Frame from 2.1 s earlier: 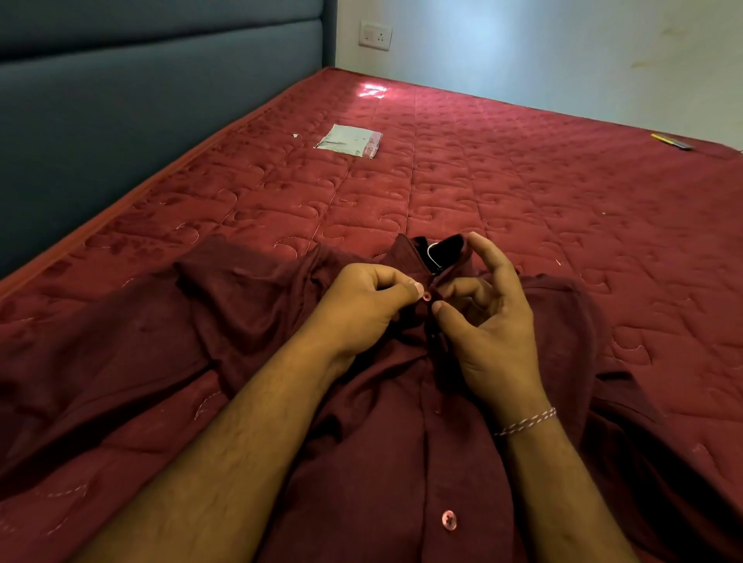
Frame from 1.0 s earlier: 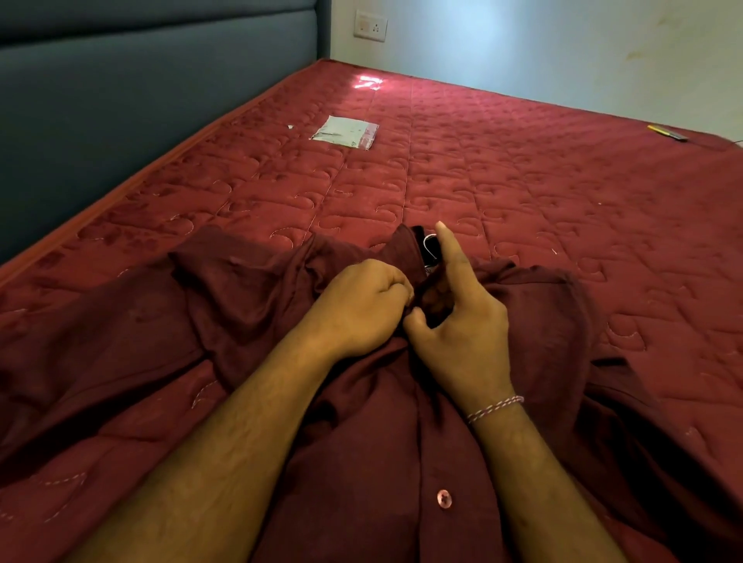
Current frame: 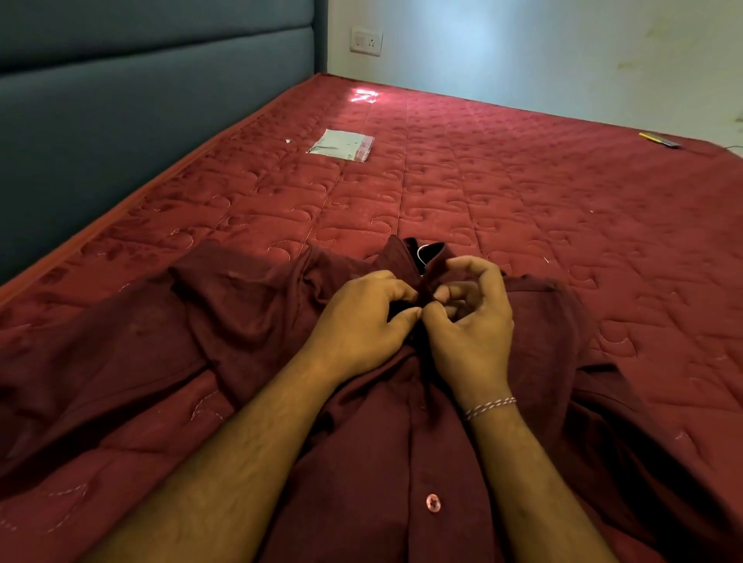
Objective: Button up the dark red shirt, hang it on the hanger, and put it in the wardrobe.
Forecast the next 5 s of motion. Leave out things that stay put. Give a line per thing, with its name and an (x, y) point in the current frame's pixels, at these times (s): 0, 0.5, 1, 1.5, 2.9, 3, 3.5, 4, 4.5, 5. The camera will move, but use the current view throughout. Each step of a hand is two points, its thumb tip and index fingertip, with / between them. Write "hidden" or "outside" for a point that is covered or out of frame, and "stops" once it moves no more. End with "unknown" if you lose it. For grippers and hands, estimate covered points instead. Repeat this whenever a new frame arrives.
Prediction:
dark red shirt: (385, 430) (386, 431) (386, 432) (397, 434) (418, 518) (421, 518) (418, 543) (432, 541) (437, 550) (438, 560)
metal wire hanger: (421, 255) (421, 255) (421, 255) (421, 255) (482, 401) (480, 414) (468, 417) (484, 442) (483, 443) (484, 430)
left hand: (419, 309)/(418, 297) (408, 305)/(407, 298) (429, 324)/(425, 319) (436, 323)/(403, 345) (422, 311)/(415, 312) (426, 316)/(423, 317) (416, 357)/(405, 342) (496, 364)/(512, 339) (512, 377)/(526, 331) (525, 366)/(530, 329)
right hand: (433, 306)/(449, 264) (442, 310)/(426, 242) (437, 325)/(441, 267) (430, 268)/(448, 237) (569, 376)/(545, 336) (565, 364)/(540, 342) (562, 395)/(575, 395) (531, 423)/(559, 386) (597, 411)/(536, 367) (596, 383)/(552, 361)

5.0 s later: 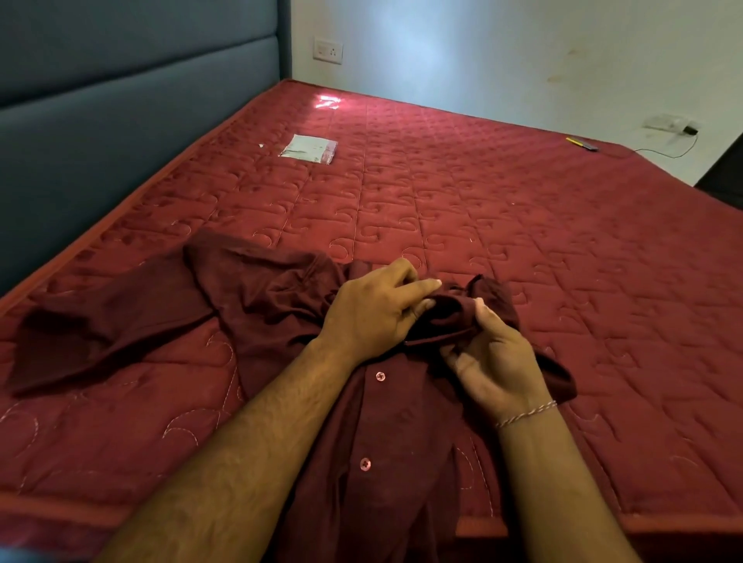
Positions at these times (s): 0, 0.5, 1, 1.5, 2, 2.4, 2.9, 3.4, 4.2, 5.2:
dark red shirt: (381, 418) (377, 418) (376, 421) (368, 423) (367, 421) (373, 427) (381, 415) (365, 225) hidden hidden
metal wire hanger: (406, 335) (406, 327) (395, 324) (394, 331) (407, 329) (421, 331) (413, 278) outside hidden hidden
left hand: (429, 294)/(435, 274) (409, 278)/(407, 272) (360, 284)/(363, 264) (329, 285)/(329, 297) (356, 299)/(364, 290) (404, 339)/(419, 325) (406, 259)/(404, 262) outside unknown
right hand: (473, 304)/(453, 297) (439, 334)/(448, 307) (407, 299)/(424, 263) (393, 284)/(393, 284) (441, 281)/(442, 271) (438, 278)/(442, 268) (432, 283)/(439, 250) outside/(488, 37) unknown

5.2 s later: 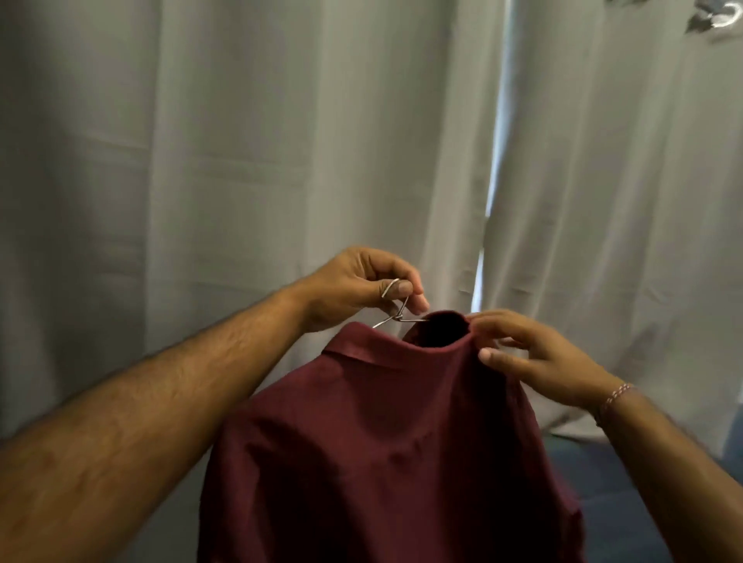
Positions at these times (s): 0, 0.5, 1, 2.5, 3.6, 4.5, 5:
dark red shirt: (389, 464) outside outside outside hidden hidden hidden
metal wire hanger: (397, 313) (69, 303) outside hidden hidden hidden hidden
left hand: (413, 290)/(420, 293) (63, 290)/(95, 295) outside unknown
right hand: (478, 354)/(462, 331) (185, 352)/(189, 370) outside outside unknown

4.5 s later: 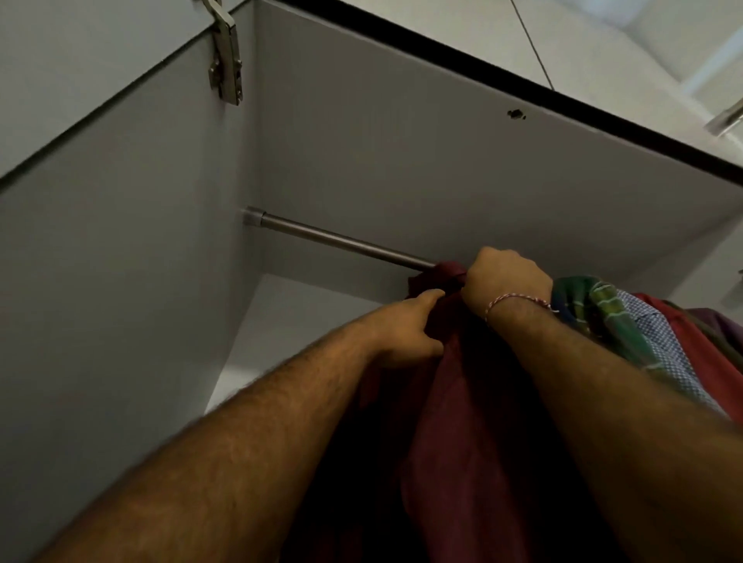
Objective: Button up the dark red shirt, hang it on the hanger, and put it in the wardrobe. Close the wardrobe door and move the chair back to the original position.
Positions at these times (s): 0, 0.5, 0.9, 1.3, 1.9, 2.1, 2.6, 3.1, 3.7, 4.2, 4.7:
dark red shirt: (447, 447) (469, 461) outside outside stops
left hand: (437, 346)/(441, 284) (443, 367)/(439, 313) (484, 485)/(468, 397) outside unknown
right hand: (477, 272)/(482, 275) (484, 301)/(490, 291) (526, 395)/(517, 310) outside unknown

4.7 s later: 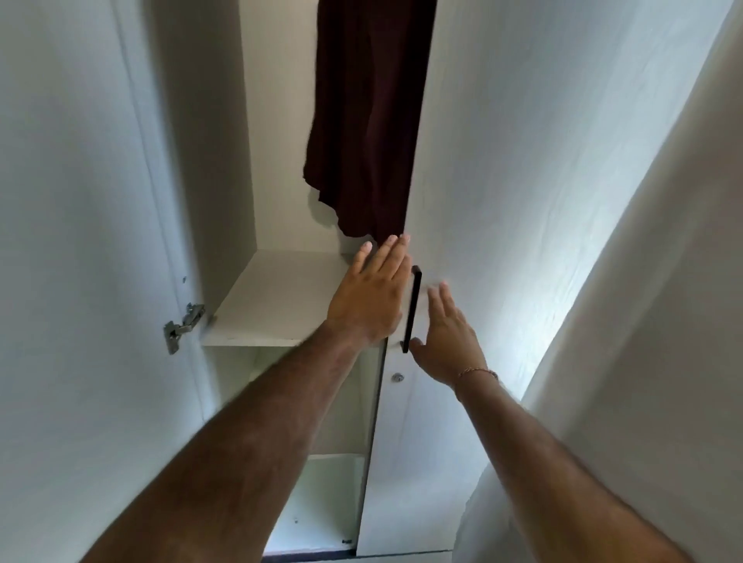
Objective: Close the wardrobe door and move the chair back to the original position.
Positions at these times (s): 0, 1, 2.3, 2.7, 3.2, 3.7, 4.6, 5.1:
pale wardrobe door with black handle: (499, 244) (429, 439) stops
pale wardrobe door with black handle: (81, 267) outside (285, 208) (277, 225) (278, 488) stops
left hand: (393, 287)/(406, 246) outside (332, 333)/(333, 261) (343, 332)/(329, 255) (270, 425)/(244, 363) outside unknown
right hand: (411, 339)/(433, 282) outside (392, 305)/(396, 257) (381, 309)/(388, 262) (343, 393)/(342, 325) outside outside outside

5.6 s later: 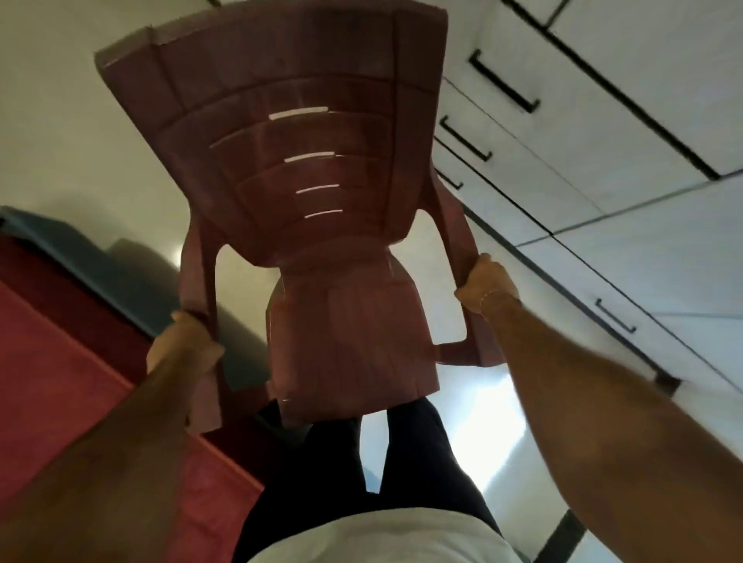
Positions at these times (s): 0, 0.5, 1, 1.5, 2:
brown plastic armchair: (334, 255) (505, 316) (677, 478) outside outside
left hand: (213, 337)/(175, 318) (397, 304)/(393, 255) (660, 396)/(684, 361) outside outside
right hand: (458, 290)/(477, 268) (579, 479)/(608, 474) outside outside outside

